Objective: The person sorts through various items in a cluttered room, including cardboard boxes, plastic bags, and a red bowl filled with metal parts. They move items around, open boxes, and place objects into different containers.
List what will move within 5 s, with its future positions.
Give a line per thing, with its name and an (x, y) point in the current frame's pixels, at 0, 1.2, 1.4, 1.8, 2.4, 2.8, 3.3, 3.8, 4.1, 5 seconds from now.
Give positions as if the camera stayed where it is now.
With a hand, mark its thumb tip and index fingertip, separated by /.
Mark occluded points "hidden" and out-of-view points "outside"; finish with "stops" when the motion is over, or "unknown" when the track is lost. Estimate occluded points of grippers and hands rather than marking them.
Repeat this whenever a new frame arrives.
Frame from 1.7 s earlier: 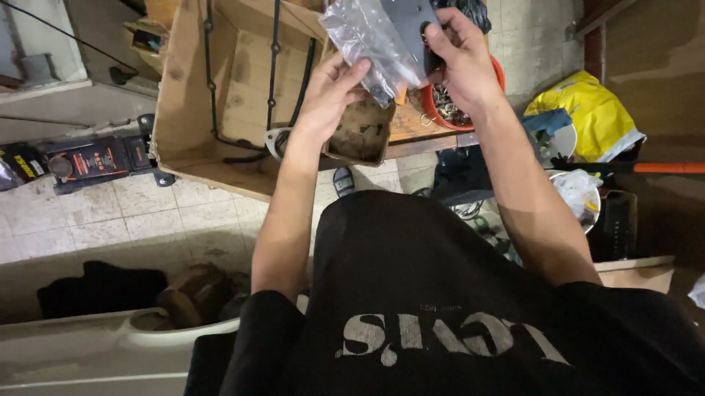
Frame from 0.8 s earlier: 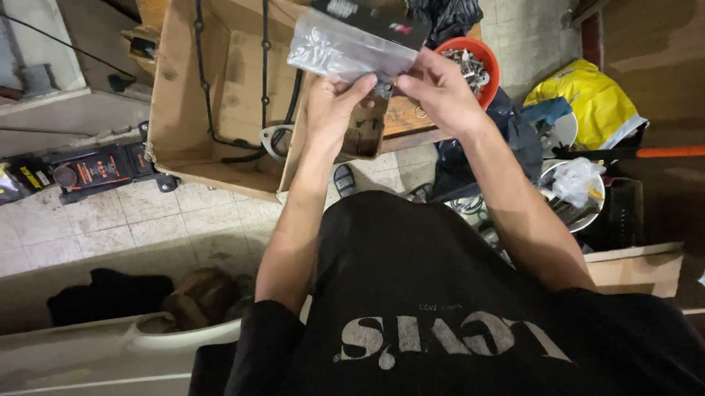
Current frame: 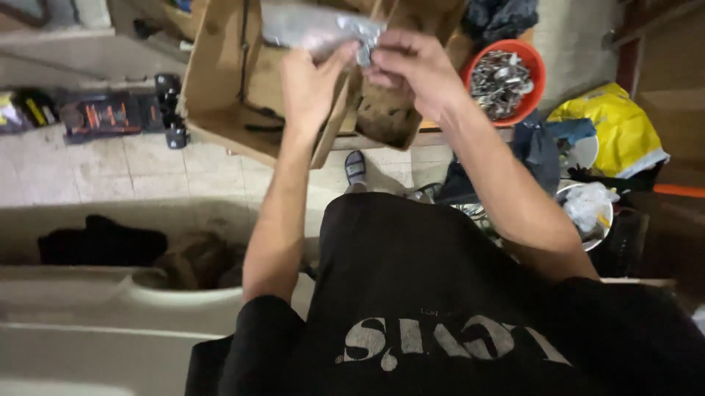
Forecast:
clear plastic parts bag with black label: (323, 31) (307, 44) (299, 34) (297, 40) stops
small cardboard box with orange sticker: (402, 72) (402, 72) (402, 72) (402, 72) (401, 53) (407, 58) (414, 47) stops
left hand: (356, 46)/(355, 47) (217, 76)/(225, 93) (208, 86)/(218, 98) (279, 69)/(281, 62) (383, 109)/(386, 107) (374, 116)/(375, 124) (371, 119)/(371, 127) (366, 115)/(370, 119) (445, 69)/(443, 61) (366, 112)/(368, 112)
right hand: (374, 59)/(370, 46) (284, 12)/(280, 1) (269, 13)/(266, 7) outside (416, 96)/(415, 85) (398, 111)/(403, 113) (394, 89)/(399, 83) (500, 86)/(506, 70) (455, 69)/(451, 63) (505, 89)/(508, 76)

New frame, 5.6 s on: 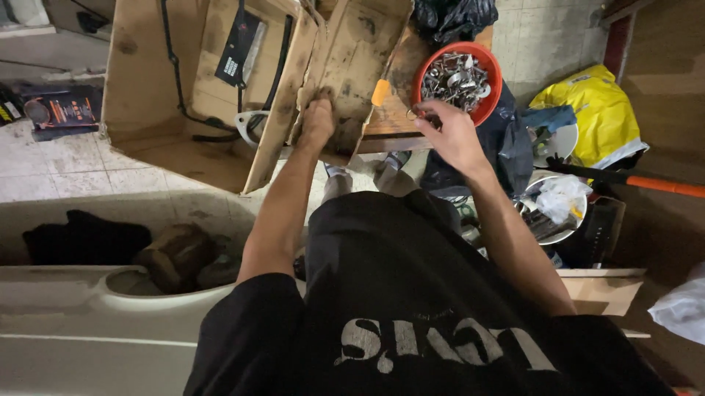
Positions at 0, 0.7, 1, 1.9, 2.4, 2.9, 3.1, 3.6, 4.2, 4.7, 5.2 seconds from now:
left hand: (329, 113)/(327, 91) (328, 122)/(329, 126) (328, 121)/(331, 124) (437, 119)/(444, 98) (316, 123)/(323, 113) (318, 124)/(314, 126) (318, 122)/(311, 115) (318, 126)/(311, 123) (318, 128)/(316, 129) (397, 99)/(398, 81) (372, 97)/(370, 86)
right hand: (414, 121)/(415, 106) (351, 146)/(348, 129) (353, 149)/(355, 132) (438, 101)/(433, 94) (465, 87)/(470, 68) (348, 151)/(355, 147) (346, 151)/(353, 145) (346, 148)/(353, 146) (347, 147)/(351, 144) (443, 110)/(444, 93) (486, 124)/(486, 115)

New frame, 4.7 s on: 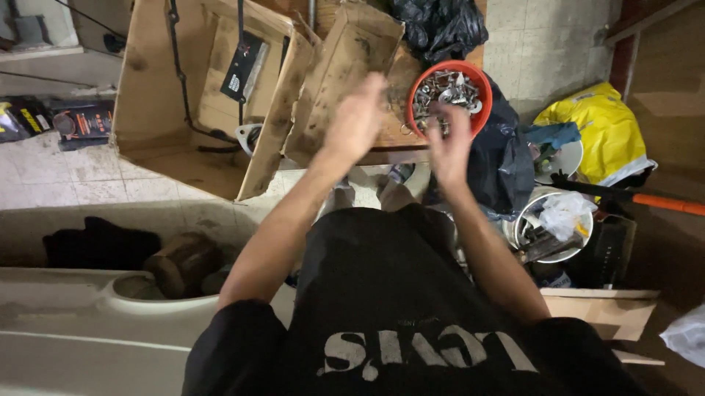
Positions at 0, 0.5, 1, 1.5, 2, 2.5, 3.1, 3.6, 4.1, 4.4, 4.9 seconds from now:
small cardboard box with orange sticker: (344, 77) (344, 77) (346, 91) (358, 99) (357, 101) (347, 100) stops
left hand: (386, 111)/(387, 94) (365, 110)/(364, 100) (338, 152)/(339, 154) (344, 157)/(346, 161) (344, 161)/(347, 166) (344, 157)/(349, 162) (346, 152)/(351, 155) (350, 142)/(347, 150) (352, 141)/(353, 147) (353, 145)/(349, 145) (346, 144)/(347, 141)
right hand: (429, 121)/(430, 105) (474, 136)/(475, 128) (350, 144)/(386, 115) (362, 150)/(372, 151) (366, 147)/(377, 140) (360, 147)/(375, 121) (358, 146)/(372, 121) (358, 145)/(372, 122) (360, 146)/(374, 125) (357, 143)/(376, 120) (400, 132)/(418, 120)

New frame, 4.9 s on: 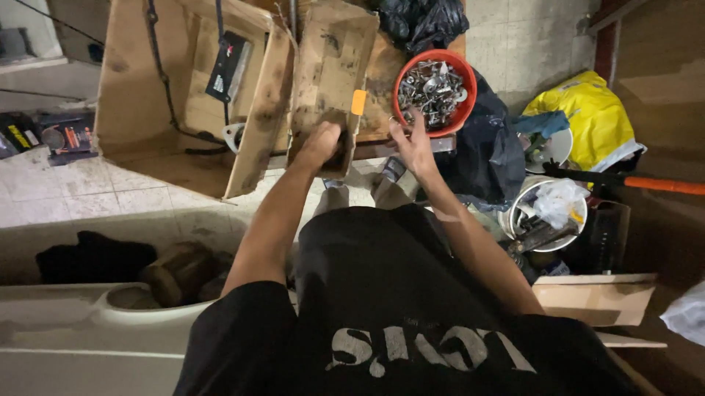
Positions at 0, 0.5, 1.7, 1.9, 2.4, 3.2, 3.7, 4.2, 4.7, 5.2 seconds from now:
small cardboard box with orange sticker: (331, 86) (331, 86) (331, 86) (331, 86) (348, 95) (358, 96) (349, 87) (349, 78) stops
dark metal bolt: hidden hidden hidden hidden hidden hidden (354, 110) (380, 119) (449, 105) hidden
left hand: (335, 139)/(337, 136) (344, 141)/(349, 139) (417, 114)/(424, 97) (387, 101)/(398, 88) (338, 155)/(336, 152) (351, 149)/(348, 155) (364, 118)/(361, 109) (384, 125)/(385, 106) (337, 95)/(355, 83) (352, 108)/(365, 88)
right hand: (389, 122)/(406, 110) (364, 134)/(381, 112) (436, 107)/(454, 95) (433, 103)/(448, 87) (363, 143)/(367, 113) (372, 144)/(381, 116) (362, 132)/(380, 101) (393, 119)/(386, 123) (441, 105)/(450, 93) (419, 116)/(439, 89)

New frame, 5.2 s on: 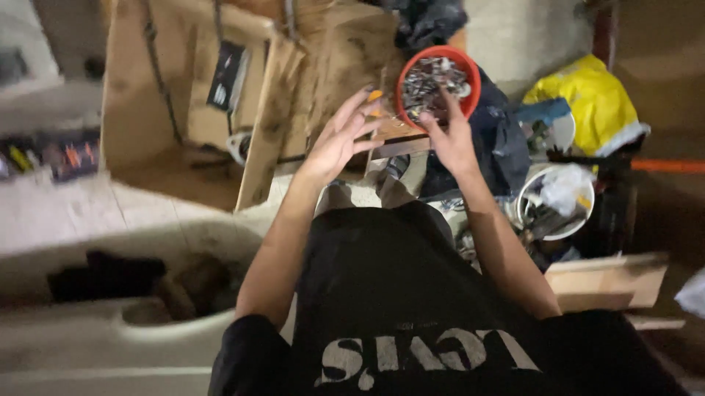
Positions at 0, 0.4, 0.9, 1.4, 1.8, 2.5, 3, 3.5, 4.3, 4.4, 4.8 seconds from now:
small cardboard box with orange sticker: (350, 77) (350, 77) (354, 86) (519, 187) (559, 210) (585, 271) (588, 281) (578, 269) (599, 295) (595, 299) (585, 299)
left hand: (356, 113)/(367, 90) (395, 114)/(383, 90) (326, 105)/(298, 69) (440, 177)/(445, 135) (521, 190)/(505, 142) (539, 234)/(542, 212) (559, 252)/(560, 239) (567, 235)/(560, 218) (614, 272)/(615, 255) (606, 265)/(602, 256) (458, 242)/(452, 247)
right hand: (423, 114)/(442, 85) (457, 156)/(474, 141) (369, 151)/(377, 136) (480, 233)/(484, 228) (512, 256)/(520, 248) (537, 304)/(552, 290) (583, 252)/(589, 250) (574, 287)/(577, 275) (598, 314)/(603, 294) (596, 312)/(599, 293) (587, 304)/(590, 290)

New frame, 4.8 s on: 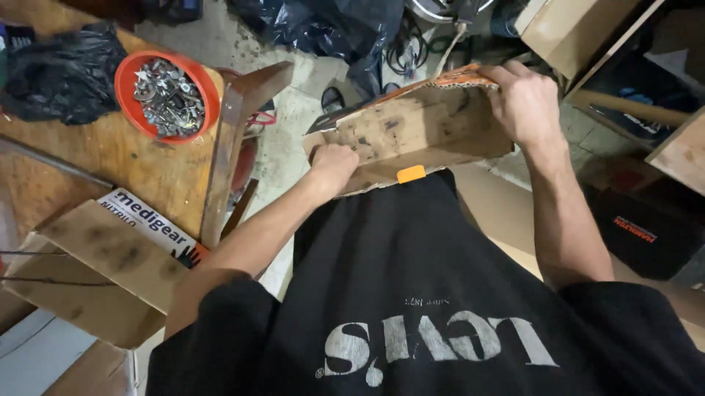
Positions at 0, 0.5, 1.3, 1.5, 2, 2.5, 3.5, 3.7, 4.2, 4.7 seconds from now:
small cardboard box with orange sticker: (410, 132) (408, 123) (374, 96) (374, 84) (379, 93) (369, 133) (388, 103) (393, 65) outside (376, 93)
small dark metal nut: hidden hidden (305, 115) (268, 149) hidden hidden hidden hidden hidden hidden
left hand: (339, 164)/(345, 171) (347, 146)/(349, 153) (302, 121)/(311, 119) (267, 152)/(270, 143) (192, 118)/(178, 114) (360, 90)/(345, 79) outside outside outside (374, 76)/(372, 44)
right hand: (493, 86)/(483, 66) (486, 82)/(480, 71) (437, 35)/(430, 25) (431, 18)/(430, 10) (437, 33)/(437, 25) (410, 75)/(420, 64) (577, 102)/(589, 108) (610, 128)/(638, 105) (402, 57)/(406, 45) (384, 85)/(396, 77)

